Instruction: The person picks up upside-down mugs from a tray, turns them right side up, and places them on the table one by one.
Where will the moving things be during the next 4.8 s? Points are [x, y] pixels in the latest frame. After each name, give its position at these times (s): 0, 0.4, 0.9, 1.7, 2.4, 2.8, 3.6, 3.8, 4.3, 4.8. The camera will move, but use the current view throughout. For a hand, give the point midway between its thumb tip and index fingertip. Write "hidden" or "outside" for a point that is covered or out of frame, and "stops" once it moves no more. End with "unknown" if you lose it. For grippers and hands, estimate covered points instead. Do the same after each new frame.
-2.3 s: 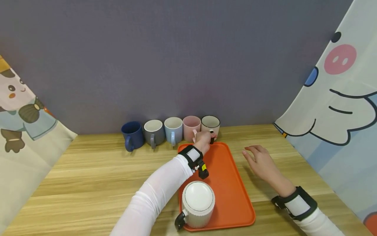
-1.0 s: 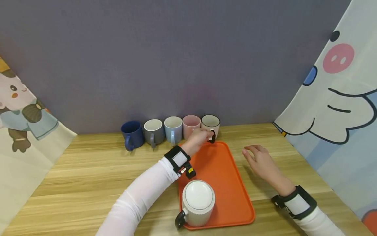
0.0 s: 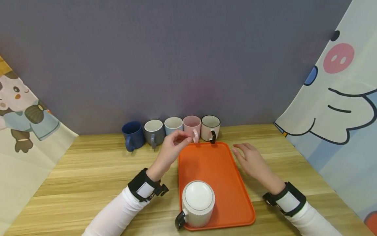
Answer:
white ribbed mug with black handle: [198, 204] [198, 204] [198, 204] [198, 204] [198, 203] [198, 202] [196, 198] [196, 196] [194, 178] [192, 156]
left hand: [192, 138] [188, 151] [187, 176] [179, 213] [184, 220] [182, 217] [181, 211] [182, 208] [183, 189] [181, 168]
right hand: [235, 149] [228, 147] [220, 147] [209, 148] [205, 150] [207, 148] [210, 145] [211, 144] [212, 142] [215, 141]

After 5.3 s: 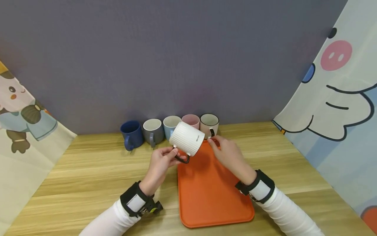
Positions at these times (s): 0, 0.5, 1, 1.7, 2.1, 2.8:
white ribbed mug with black handle: [187, 139] [189, 128] [188, 122] [191, 118] stops
left hand: [180, 152] [185, 142] [188, 135] [191, 132] [191, 133] [195, 136]
right hand: [211, 141] [205, 142] [199, 141] [200, 138] [200, 136] [202, 134]

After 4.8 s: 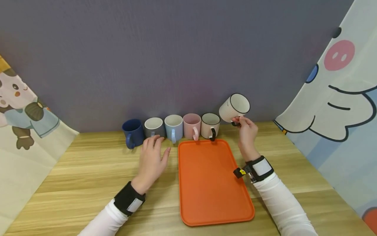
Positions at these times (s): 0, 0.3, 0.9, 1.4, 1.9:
white ribbed mug with black handle: hidden [234, 112] [233, 118] [231, 122] [230, 124]

